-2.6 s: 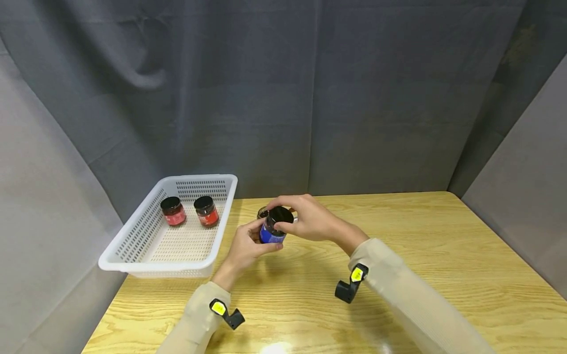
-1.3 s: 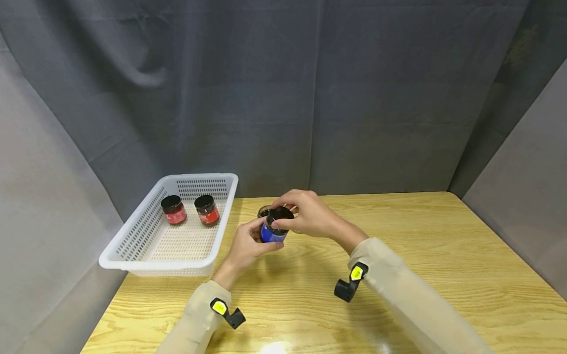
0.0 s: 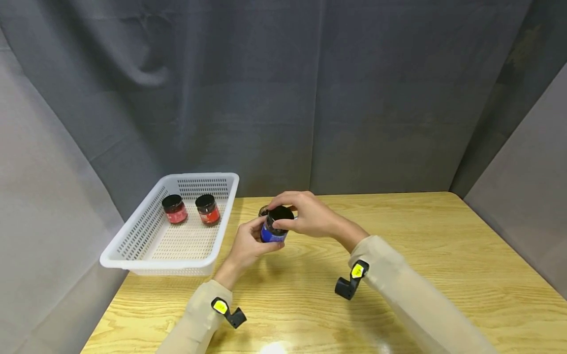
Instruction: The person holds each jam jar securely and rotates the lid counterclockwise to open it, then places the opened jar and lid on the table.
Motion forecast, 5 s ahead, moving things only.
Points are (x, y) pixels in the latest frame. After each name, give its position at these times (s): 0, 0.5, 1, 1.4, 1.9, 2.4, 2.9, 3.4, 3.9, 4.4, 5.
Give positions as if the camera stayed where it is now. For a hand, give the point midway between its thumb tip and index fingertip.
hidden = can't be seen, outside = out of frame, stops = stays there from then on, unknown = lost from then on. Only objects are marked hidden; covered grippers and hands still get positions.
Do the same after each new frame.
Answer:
jam jar with blue label: (275, 230) (275, 229) (274, 228) (276, 229) (277, 230) (286, 224) (291, 220) (297, 219) (303, 217) (305, 215) (315, 212)
black lid with white underside: (281, 214) (281, 214) (280, 215) (282, 215) (283, 216) (299, 207) (315, 199) (323, 200) (333, 200) (338, 200) (349, 201)
left hand: (289, 228) (288, 228) (288, 226) (290, 227) (291, 229) (299, 224) (305, 223) (311, 222) (317, 221) (319, 219) (327, 215)
right hand: (279, 216) (280, 214) (278, 217) (280, 218) (284, 220) (302, 209) (320, 200) (327, 200) (343, 200) (351, 205) (361, 208)

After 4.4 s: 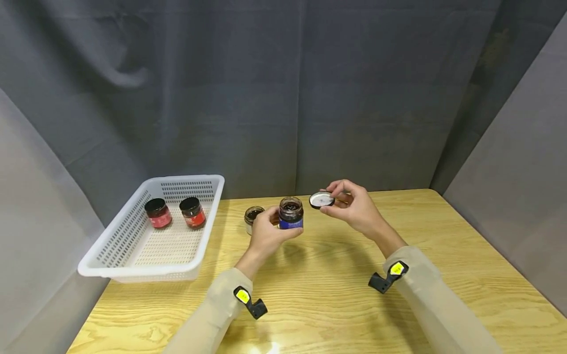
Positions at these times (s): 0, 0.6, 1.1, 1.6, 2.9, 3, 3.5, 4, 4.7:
jam jar with blue label: (291, 215) (300, 212) (305, 208) (309, 205) (314, 209) (314, 209) (320, 210) stops
black lid with white underside: (322, 200) (333, 200) (342, 202) (342, 205) (346, 219) stops
left hand: (304, 219) (312, 215) (316, 210) (321, 207) (325, 213) (325, 213) (331, 214) stops
right hand: (334, 204) (344, 207) (353, 210) (352, 213) (353, 226) (353, 226) (355, 226) (355, 225) (353, 216)

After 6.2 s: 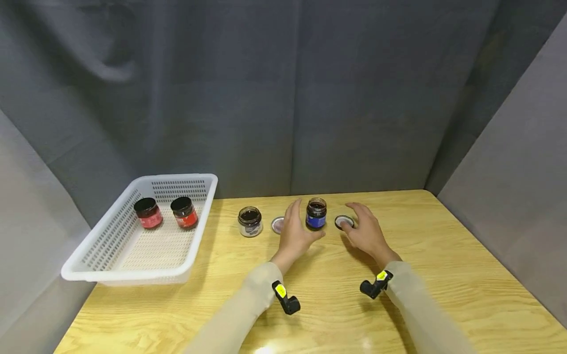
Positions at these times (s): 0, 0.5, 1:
left hand: (319, 213) (295, 203) (242, 177)
right hand: (351, 211) (341, 196) (292, 189)

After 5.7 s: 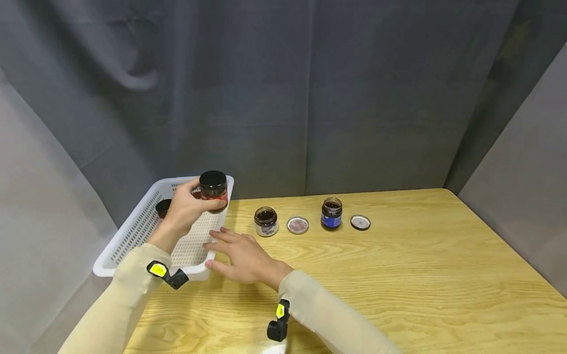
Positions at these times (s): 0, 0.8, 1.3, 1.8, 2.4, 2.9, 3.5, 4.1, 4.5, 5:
jam jar with red label: (214, 197) (236, 203) (254, 207) (265, 218) (272, 226) (273, 227) (277, 229) (277, 233) stops
black jar lid: (213, 180) (236, 183) (256, 193) (272, 205) (279, 208) (280, 210) (284, 212) (285, 217) stops
left hand: (232, 193) (251, 198) (268, 206) (283, 217) (289, 223) (289, 226) (292, 229) (293, 233) (290, 232) (288, 231)
right hand: (216, 252) (256, 240) (290, 194) (277, 205) (287, 208) (285, 210) (290, 212) (289, 218) (282, 217) (282, 218)

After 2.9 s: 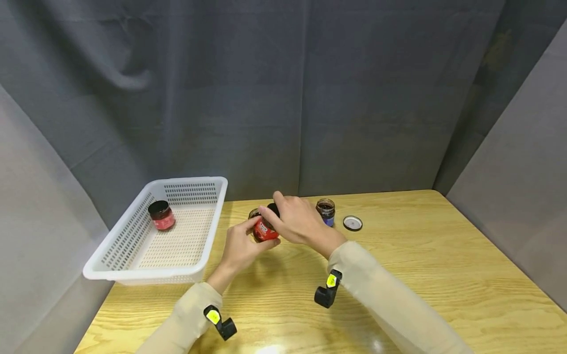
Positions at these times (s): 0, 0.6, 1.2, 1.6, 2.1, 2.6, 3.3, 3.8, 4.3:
black jar lid: (274, 210) (277, 213) (279, 218) stops
right hand: (279, 210) (284, 213) (282, 219) (276, 218) (276, 218) (276, 223) (281, 217) (283, 219) (278, 220)

